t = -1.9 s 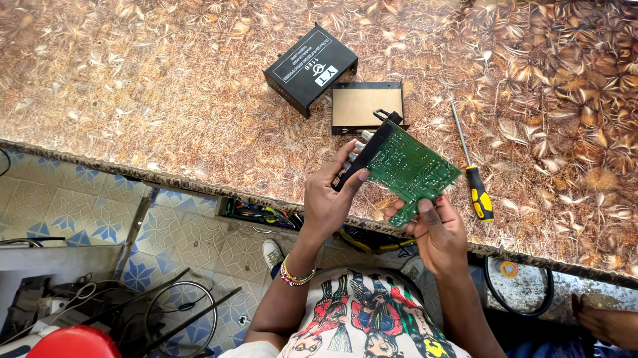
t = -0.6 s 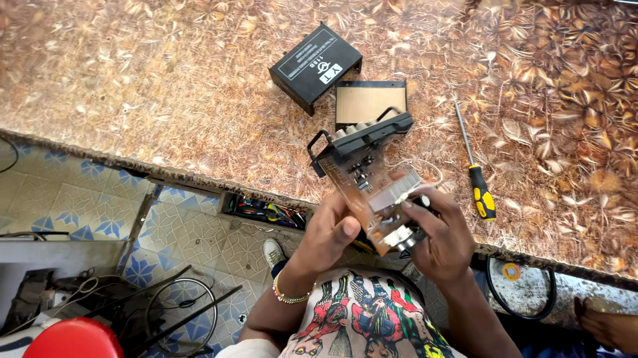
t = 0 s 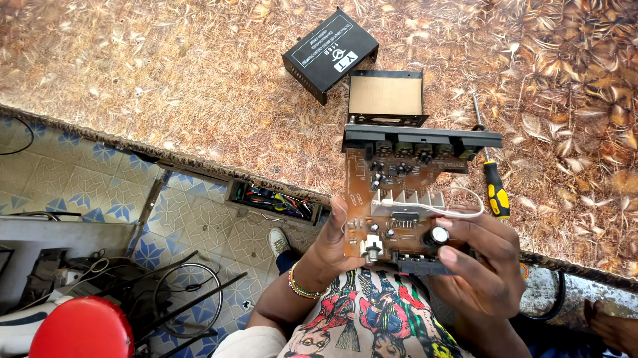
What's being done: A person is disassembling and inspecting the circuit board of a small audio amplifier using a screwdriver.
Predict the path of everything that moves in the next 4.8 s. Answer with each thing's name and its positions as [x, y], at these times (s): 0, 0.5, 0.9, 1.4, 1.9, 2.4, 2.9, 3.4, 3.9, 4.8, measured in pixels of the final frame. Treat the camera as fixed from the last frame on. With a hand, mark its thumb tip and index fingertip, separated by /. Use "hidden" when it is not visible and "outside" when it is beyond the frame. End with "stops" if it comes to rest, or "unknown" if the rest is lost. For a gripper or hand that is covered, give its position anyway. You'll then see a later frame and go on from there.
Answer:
amplifier circuit board with black knob panel: [409, 194] [413, 192] [390, 176] [388, 164] [414, 159] [405, 183] [416, 181] [412, 187] [381, 238] [394, 193]
left hand: [335, 202]/[392, 191] [344, 196]/[409, 183] [365, 214]/[376, 195] [384, 210]/[406, 159] [391, 192]/[324, 123] [417, 237]/[415, 171] [374, 182]/[387, 174] [343, 157]/[341, 146] [345, 155]/[337, 128] [349, 205]/[366, 202]
right hand: [421, 265]/[449, 254] [428, 228]/[479, 224] [411, 255]/[464, 182] [408, 224]/[417, 181] [424, 209]/[445, 180] [427, 214]/[435, 195] [444, 206]/[458, 188] [441, 211]/[447, 188] [436, 247]/[421, 221] [422, 273]/[432, 189]

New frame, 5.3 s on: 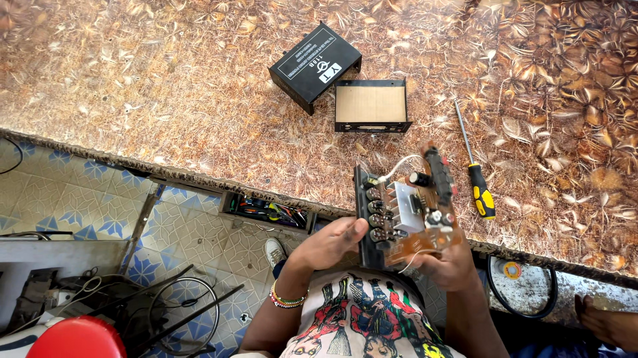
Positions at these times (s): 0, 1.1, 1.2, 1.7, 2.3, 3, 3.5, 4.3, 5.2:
amplifier circuit board with black knob panel: [404, 214] [385, 216] [383, 216] [348, 212] [355, 216] [387, 200] [400, 211] [402, 215] [402, 235]
left hand: [351, 224]/[370, 236] [398, 233]/[381, 194] [395, 228]/[380, 195] [356, 216]/[348, 193] [370, 223]/[357, 198] [414, 234]/[369, 170] [429, 250]/[377, 183] [420, 250]/[371, 190] [430, 261]/[383, 208]
right hand: [411, 260]/[411, 225] [412, 244]/[399, 186] [411, 241]/[400, 185] [456, 163]/[468, 126] [556, 48]/[615, 23] [407, 225]/[393, 205] [423, 242]/[422, 209] [422, 249]/[415, 254] [440, 244]/[415, 217]

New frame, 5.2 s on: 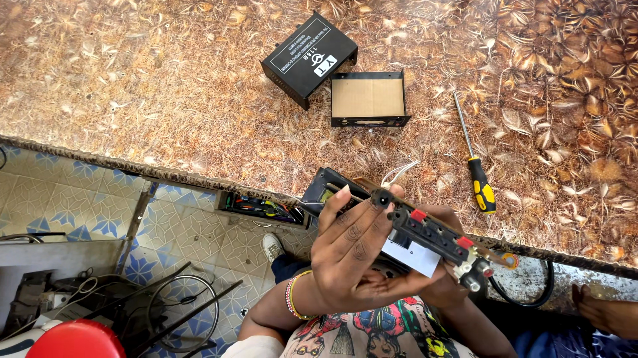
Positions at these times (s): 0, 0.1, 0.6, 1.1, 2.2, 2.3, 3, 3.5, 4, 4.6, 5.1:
amplifier circuit board with black knob panel: [409, 237] [408, 233] [404, 208] [407, 211] [402, 214] [402, 214] [403, 194] [343, 176] [340, 179] [342, 180] [352, 187]
yellow and black screwdriver: [475, 165] [475, 165] [475, 165] [475, 165] [475, 165] [475, 165] [475, 165] [491, 169] [492, 195] [435, 227] [447, 208]
left hand: [441, 266]/[392, 213] [444, 262]/[391, 211] [434, 259]/[376, 189] [438, 241]/[382, 191] [431, 245]/[376, 194] [431, 244]/[377, 194] [442, 245]/[384, 170] [355, 226]/[356, 168] [334, 225]/[351, 168] [332, 230]/[359, 164] [330, 220]/[375, 175]
right hand: [448, 244]/[420, 215] [452, 252]/[430, 213] [429, 237]/[423, 250] [442, 237]/[439, 217] [454, 237]/[430, 220] [437, 247]/[437, 223] [426, 233]/[423, 257] [455, 192]/[494, 174] [505, 215]/[527, 204] [460, 237]/[464, 234] [441, 239]/[432, 221]

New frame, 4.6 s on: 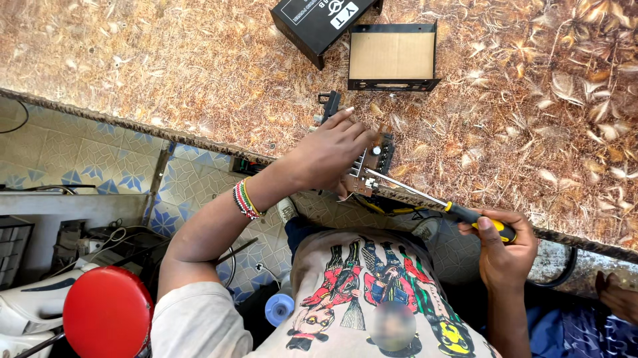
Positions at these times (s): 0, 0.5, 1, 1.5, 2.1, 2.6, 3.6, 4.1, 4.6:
amplifier circuit board with black knob panel: [357, 151] [367, 162] [372, 164] [349, 164] [334, 136] [343, 135] [354, 131] [353, 130] [347, 127]
yellow and black screwdriver: [456, 210] [473, 194] [430, 179] [398, 185] [430, 230] [460, 254] [468, 241] [463, 239] [456, 230]
black chassis tray with cardboard lining: [393, 57] [393, 57] [391, 86] [390, 74] stops
left hand: [343, 204]/[377, 134] [340, 196]/[393, 150] [358, 193]/[386, 153] [312, 190]/[351, 145] [303, 131]/[346, 117] [334, 136]/[354, 110] [368, 146]/[368, 110] [365, 142]/[361, 107] [359, 136]/[355, 102]
right hand: [482, 220]/[487, 216] [462, 223]/[453, 202] [406, 174]/[399, 161] [406, 175]/[390, 164] [436, 238]/[455, 213] [480, 265]/[481, 242] [490, 257]/[485, 226] [485, 259]/[474, 222] [468, 244]/[466, 210]

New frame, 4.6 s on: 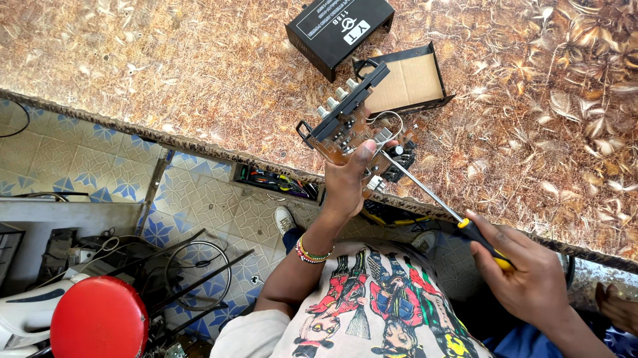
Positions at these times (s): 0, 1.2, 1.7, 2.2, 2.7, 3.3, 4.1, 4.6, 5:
yellow and black screwdriver: [470, 229] [485, 201] [480, 194] [480, 191] [480, 193] [479, 196] [478, 201] [470, 207] [468, 207]
left hand: [371, 142]/[365, 112] [368, 135]/[365, 112] [365, 135]/[358, 114] [366, 137]/[362, 115] [360, 138]/[368, 119] [360, 138]/[370, 123] [364, 140]/[374, 125] [362, 138]/[369, 124] [365, 138]/[366, 119]
right hand: [474, 249]/[472, 215] [503, 227]/[543, 211] [511, 222]/[525, 206] [549, 209]/[540, 189] [523, 219]/[537, 201] [536, 214]/[518, 204] [511, 222]/[518, 217] [490, 230]/[503, 215] [498, 222]/[498, 211]

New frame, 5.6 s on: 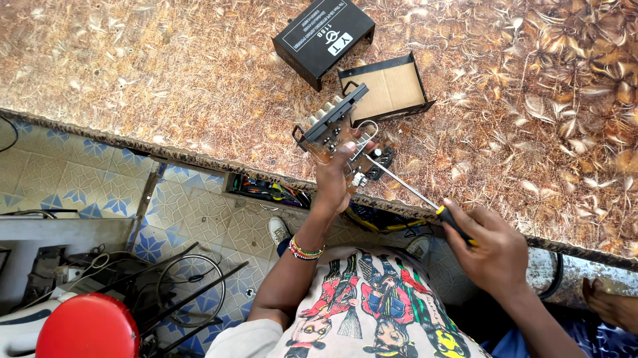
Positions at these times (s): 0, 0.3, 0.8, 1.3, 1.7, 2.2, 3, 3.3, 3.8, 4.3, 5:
amplifier circuit board with black knob panel: [342, 137] [340, 137] [336, 135] [328, 136] [333, 135] [330, 136] [345, 145] [363, 141] [360, 140] [300, 139] [291, 144]
yellow and black screwdriver: [446, 215] [444, 212] [438, 220] [452, 207] [451, 210] [464, 208] [464, 207] [462, 210] [490, 219] [446, 200] [441, 186]
left hand: [352, 144]/[351, 126] [349, 144]/[353, 132] [347, 149]/[347, 131] [338, 150]/[346, 127] [345, 146]/[341, 123] [342, 145]/[341, 128] [339, 156]/[359, 135] [367, 155]/[377, 133] [365, 154]/[375, 131] [295, 153]/[312, 127] [293, 163]/[301, 129]
right hand: [448, 224]/[449, 204] [453, 218]/[453, 200] [451, 236]/[438, 213] [491, 218]/[468, 198] [465, 233]/[461, 204] [478, 231]/[475, 207] [473, 228]/[474, 206] [471, 231]/[472, 208] [503, 242]/[508, 219] [459, 219]/[456, 201] [451, 206]/[457, 186]

